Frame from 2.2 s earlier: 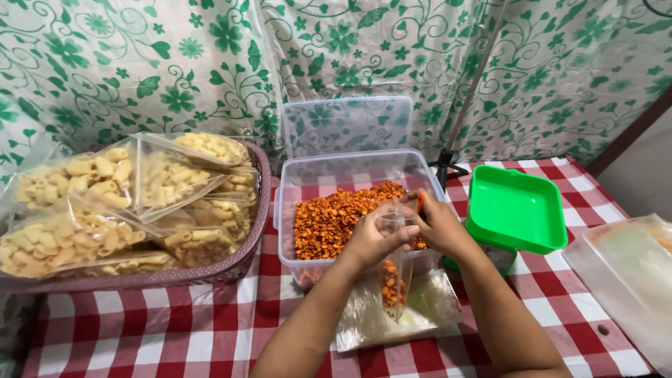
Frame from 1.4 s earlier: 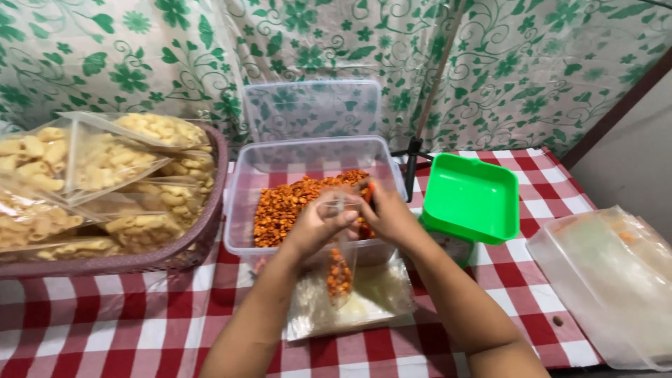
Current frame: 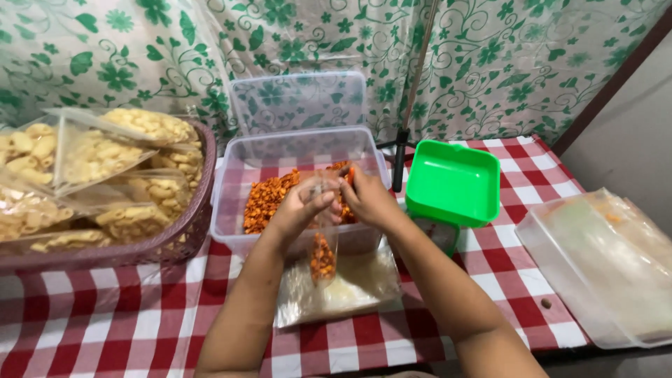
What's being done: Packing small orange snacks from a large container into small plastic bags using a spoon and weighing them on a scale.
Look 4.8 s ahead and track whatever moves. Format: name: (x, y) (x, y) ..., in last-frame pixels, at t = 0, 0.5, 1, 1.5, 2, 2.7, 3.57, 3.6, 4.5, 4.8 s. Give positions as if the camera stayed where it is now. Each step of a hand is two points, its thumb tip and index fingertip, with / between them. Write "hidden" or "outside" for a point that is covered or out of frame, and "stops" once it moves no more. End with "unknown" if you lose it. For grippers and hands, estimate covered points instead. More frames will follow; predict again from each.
orange plastic spoon: (348, 177) (350, 176) (350, 176) (351, 173) (349, 176) (349, 175) (362, 169) (363, 169) (353, 149) (344, 162)
left hand: (332, 195)/(336, 185) (332, 192)/(337, 183) (340, 197)/(342, 185) (339, 199)/(341, 185) (337, 198)/(340, 187) (342, 199)/(342, 187) (338, 201)/(341, 186) (338, 201)/(341, 187) (343, 204)/(338, 199) (341, 202)/(337, 205)
right hand: (343, 184)/(342, 177) (341, 181)/(343, 177) (344, 184)/(341, 173) (343, 184)/(338, 171) (342, 186)/(340, 172) (342, 186)/(339, 172) (349, 172)/(349, 163) (349, 170)/(350, 162) (367, 118)/(371, 112) (349, 160)/(350, 152)

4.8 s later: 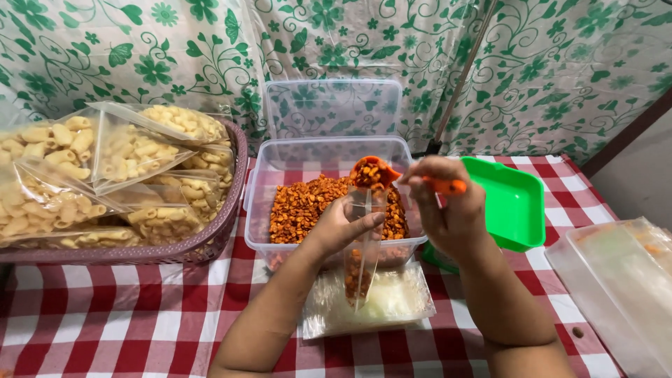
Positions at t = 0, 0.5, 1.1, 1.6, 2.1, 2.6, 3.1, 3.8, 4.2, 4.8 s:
small clear zip bag of orange snacks: (362, 250) (362, 251) (362, 252) (361, 245) (337, 179) (345, 195) (338, 199) (350, 188) (351, 177) (311, 198)
orange plastic spoon: (404, 178) (397, 181) (400, 190) (384, 214) (387, 207) (385, 202) (402, 197) (413, 132) (380, 153) (371, 163)
left hand: (386, 216)/(378, 217) (385, 216)/(382, 207) (380, 218)/(378, 203) (378, 220)/(377, 195) (367, 186)/(332, 133) (372, 212)/(342, 166) (364, 210)/(333, 173) (374, 200)/(339, 163) (369, 190)/(336, 161) (340, 198)/(304, 176)
right hand: (410, 177)/(412, 168) (407, 214)/(396, 212) (392, 191)/(386, 181) (386, 223)/(384, 219) (378, 215)/(368, 212) (380, 207)/(376, 211) (410, 176)/(409, 168) (432, 93)/(439, 82) (379, 150)/(374, 141) (365, 172)/(350, 162)

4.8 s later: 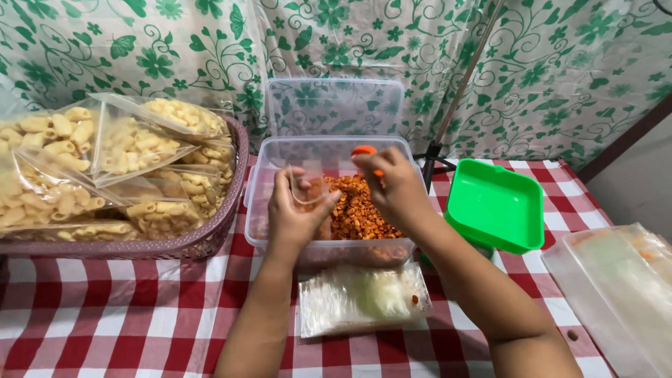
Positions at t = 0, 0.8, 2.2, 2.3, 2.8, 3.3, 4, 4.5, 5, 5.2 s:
small clear zip bag of orange snacks: (312, 196) (316, 197) (316, 194) (316, 195) (317, 194) (316, 194) (316, 194) (314, 195) (335, 190) (340, 185)
orange plastic spoon: (373, 163) hidden (372, 207) (374, 206) (383, 200) (385, 204) (384, 200) (388, 200) (398, 147) (378, 146)
left hand: (341, 197)/(306, 174) (342, 204)/(309, 181) (343, 205)/(310, 182) (343, 205)/(310, 182) (342, 206)/(311, 182) (341, 206)/(310, 183) (342, 206)/(310, 182) (341, 204)/(309, 181) (351, 203)/(324, 174) (358, 199)/(325, 171)
right hand: (367, 171)/(352, 161) (346, 211)/(349, 213) (363, 216)/(367, 221) (363, 213)/(369, 219) (371, 200)/(372, 217) (383, 188)/(378, 199) (377, 202)/(375, 193) (395, 183)/(396, 175) (418, 121)/(425, 112) (388, 126)/(394, 116)

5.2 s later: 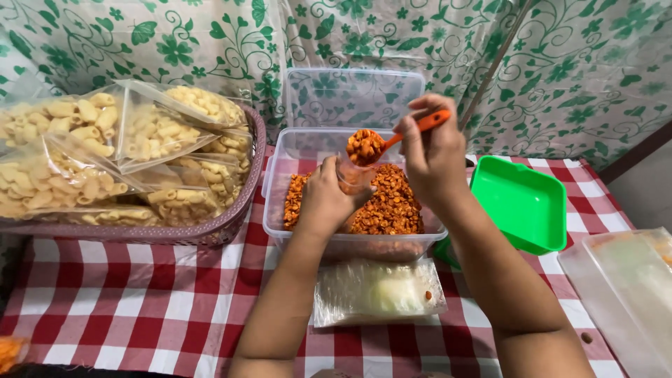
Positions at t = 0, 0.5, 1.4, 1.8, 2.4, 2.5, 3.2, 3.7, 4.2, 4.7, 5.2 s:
small clear zip bag of orange snacks: (355, 177) (346, 181) (323, 189) (322, 190) (352, 187) (356, 182) (341, 186) (345, 189) (358, 176) (372, 170) (364, 162)
orange plastic spoon: (397, 138) (364, 165) (375, 201) (386, 196) (432, 132) (414, 135) (390, 194) (404, 224) stops
left hand: (373, 192)/(340, 162) (362, 187)/(334, 165) (350, 197)/(317, 179) (350, 198)/(315, 178) (369, 196)/(339, 165) (375, 194)/(342, 163) (369, 189)/(335, 159) (380, 194)/(346, 165) (395, 177)/(355, 143) (360, 191)/(331, 139) (387, 163)/(369, 150)
right hand: (408, 117)/(415, 108) (367, 202)/(350, 200) (366, 207)/(364, 210) (387, 178)/(383, 180) (460, 104)/(467, 98) (433, 113)/(437, 107) (400, 217)/(388, 206) (400, 248)/(403, 206) (381, 179)/(382, 171) (397, 164)/(397, 158) (363, 211)/(372, 158)

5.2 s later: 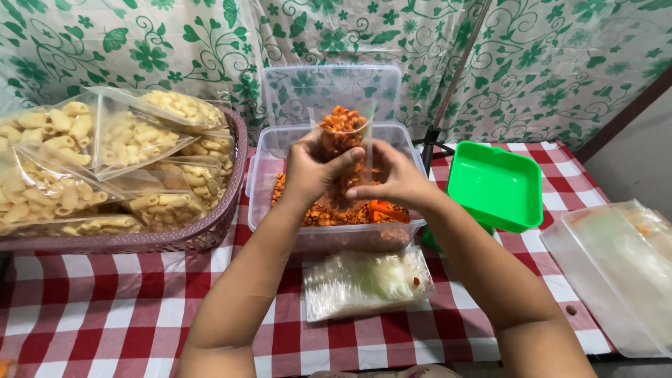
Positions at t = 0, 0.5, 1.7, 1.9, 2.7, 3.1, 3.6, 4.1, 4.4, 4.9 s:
small clear zip bag of orange snacks: (343, 152) (356, 143) (359, 146) (359, 146) (362, 154) (363, 162) (364, 166) (362, 173) (363, 174) (372, 173)
left hand: (365, 151)/(348, 140) (380, 148)/(359, 138) (382, 153)/(362, 141) (385, 155)/(364, 142) (386, 156)/(365, 145) (378, 151)/(360, 141) (382, 158)/(365, 143) (377, 154)/(361, 140) (379, 154)/(363, 144) (394, 165)/(374, 134)
right hand: (346, 201)/(352, 149) (349, 196)/(355, 179) (358, 184)/(376, 183) (356, 183)/(375, 183) (364, 185)/(368, 147) (365, 173)/(378, 163) (367, 170)/(385, 171) (370, 160)/(366, 158) (371, 159)/(368, 154) (383, 166)/(377, 137)

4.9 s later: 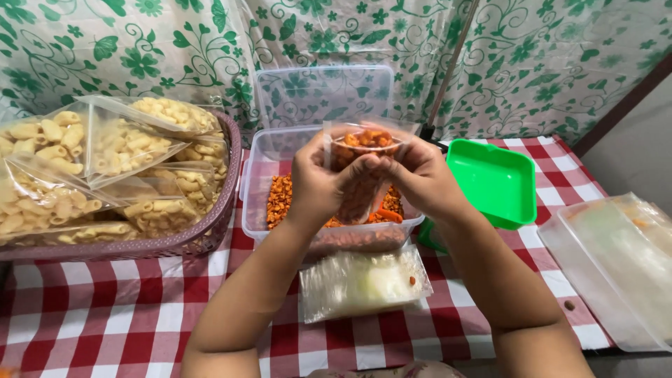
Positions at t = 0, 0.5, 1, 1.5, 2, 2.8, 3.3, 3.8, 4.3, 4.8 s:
small clear zip bag of orange snacks: (362, 170) (386, 291) (388, 302) (386, 309) (379, 306) (388, 308) (391, 306) (382, 301) (383, 307) (388, 314)
left hand: (382, 161)/(363, 131) (399, 309)/(391, 266) (390, 315)/(382, 284) (390, 307)/(387, 290) (390, 312)/(389, 292) (395, 324)/(391, 292) (394, 321)/(390, 293) (390, 312)/(388, 291) (389, 318)/(385, 289) (390, 310)/(390, 303)
right hand: (373, 163)/(366, 134) (398, 299)/(386, 254) (396, 316)/(390, 281) (395, 314)/(393, 292) (403, 311)/(400, 297) (407, 320)/(406, 292) (409, 322)/(407, 292) (404, 316)/(402, 289) (408, 318)/(403, 286) (400, 313)/(402, 308)

